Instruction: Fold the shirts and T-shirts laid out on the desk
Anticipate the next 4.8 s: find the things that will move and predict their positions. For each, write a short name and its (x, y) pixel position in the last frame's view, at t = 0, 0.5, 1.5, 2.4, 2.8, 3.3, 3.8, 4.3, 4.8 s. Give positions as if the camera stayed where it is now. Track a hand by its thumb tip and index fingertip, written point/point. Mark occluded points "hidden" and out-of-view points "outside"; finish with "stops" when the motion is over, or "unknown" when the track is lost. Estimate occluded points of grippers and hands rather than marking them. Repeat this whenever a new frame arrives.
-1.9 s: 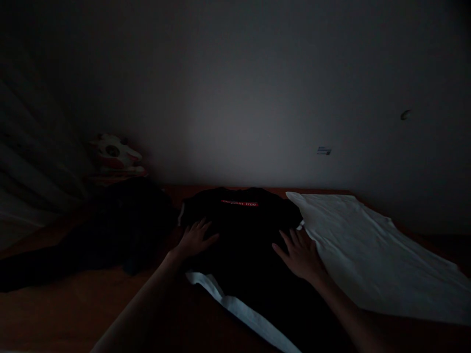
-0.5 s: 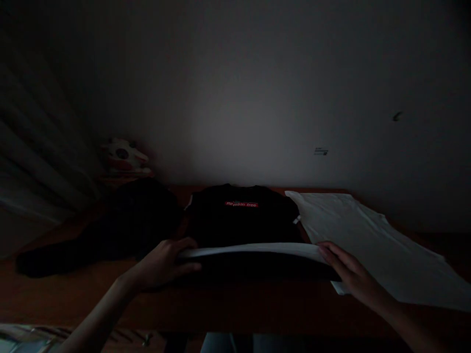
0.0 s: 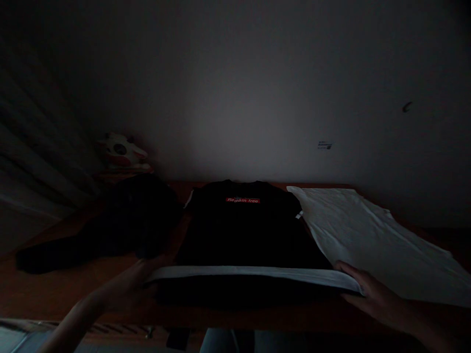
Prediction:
black T-shirt with white trim and red logo: (247, 243) (246, 248) (245, 252) stops
right hand: (337, 291)/(326, 271) (322, 273)/(316, 269) (308, 207)/(316, 199) (251, 224)/(252, 217) (252, 225)/(252, 218) (252, 225)/(252, 219) (235, 201)/(237, 204) (229, 198)/(230, 196) (236, 207)/(234, 209)

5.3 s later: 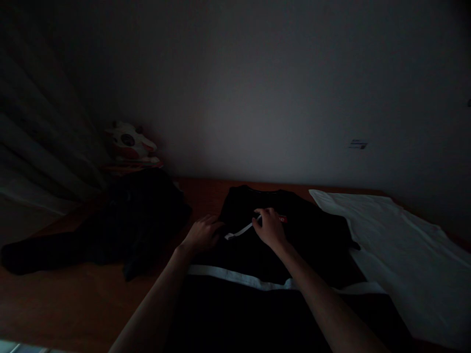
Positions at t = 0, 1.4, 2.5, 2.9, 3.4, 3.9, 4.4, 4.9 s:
black T-shirt with white trim and red logo: (266, 269) (265, 267) (256, 262) (263, 264) (259, 264) (253, 260) (250, 261) (248, 260)
left hand: (215, 234)/(226, 227) (242, 211)/(240, 202) (234, 215)/(234, 205) (271, 227)/(275, 219) (310, 261)/(316, 250) (316, 274)/(328, 265) (285, 223)/(285, 222) (278, 233)/(285, 228)
right hand: (254, 219)/(253, 214) (245, 245)/(245, 233) (334, 226)/(334, 227) (328, 228)/(333, 229) (334, 226)/(335, 226) (318, 207)/(316, 204) (301, 226)/(296, 221) (304, 245)/(292, 230)

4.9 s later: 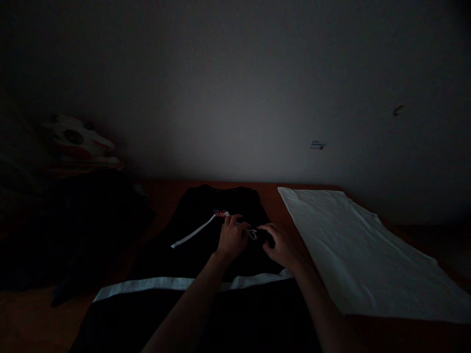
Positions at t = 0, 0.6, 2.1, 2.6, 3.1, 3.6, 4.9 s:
black T-shirt with white trim and red logo: (212, 263) (211, 263) (222, 264) (210, 264) (212, 262) (218, 263) (222, 261)
right hand: (267, 242)/(256, 228) (270, 212)/(265, 210) (259, 233)/(256, 234) (261, 230)/(262, 235) (259, 233)/(260, 227) (256, 239)/(260, 227) (256, 237)/(259, 225)

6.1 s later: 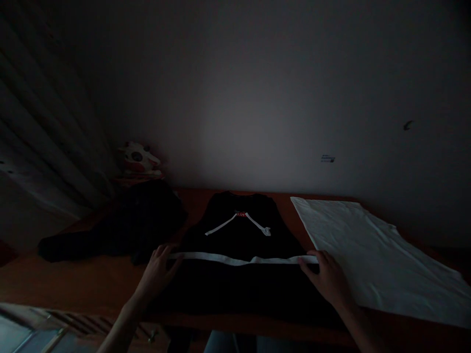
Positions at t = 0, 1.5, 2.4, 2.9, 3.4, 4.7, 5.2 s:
black T-shirt with white trim and red logo: (243, 255) (245, 237) (244, 268) (244, 269) (248, 269) (245, 257) (245, 257)
left hand: (180, 256)/(180, 248) (172, 205)/(169, 207) (165, 283)/(174, 277) (186, 216)/(184, 220) (189, 208)/(186, 208) (240, 235)/(237, 222) (226, 230)/(225, 222)
right hand: (300, 258)/(306, 255) (320, 220)/(319, 222) (330, 302)/(315, 295) (307, 232)/(310, 241) (306, 220)/(308, 226) (254, 232)/(256, 223) (263, 230)/(266, 225)

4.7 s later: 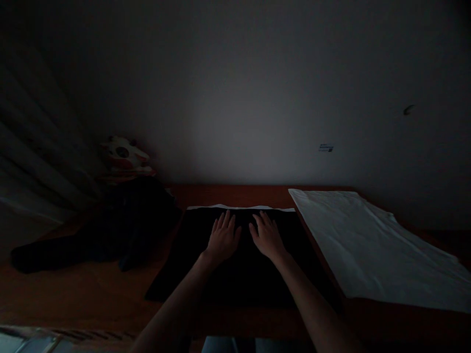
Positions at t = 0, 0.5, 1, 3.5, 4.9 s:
black T-shirt with white trim and red logo: (244, 255) (244, 255) (244, 255) (320, 236) (290, 209)
left hand: (237, 232)/(234, 219) (223, 228)/(221, 219) (201, 220)/(194, 214) (272, 161)/(270, 155) (223, 229)/(228, 226)
right hand: (252, 228)/(254, 219) (261, 225)/(264, 219) (274, 224)/(283, 216) (355, 230)/(356, 230) (258, 227)/(259, 231)

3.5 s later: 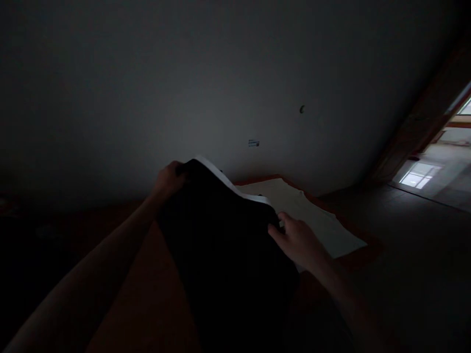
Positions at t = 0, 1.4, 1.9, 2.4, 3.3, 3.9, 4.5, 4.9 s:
black T-shirt with white trim and red logo: (230, 250) (215, 252) stops
crumpled black garment: (26, 265) (26, 265) (26, 265) (26, 265) (27, 257) (143, 253) (190, 249) (182, 237)
left hand: (194, 167)/(192, 159) (139, 267)/(147, 259) (132, 262)/(136, 256) (72, 285)/(81, 268) outside (166, 269)/(176, 256) (152, 308)/(163, 256) (137, 264)/(149, 253)
right hand: (269, 225)/(272, 223) (189, 245)/(193, 248) (184, 248)/(195, 254) (185, 250)/(195, 254) (187, 244)/(197, 247) (184, 253)/(183, 243) (215, 220)/(223, 216) (197, 238)/(199, 230)

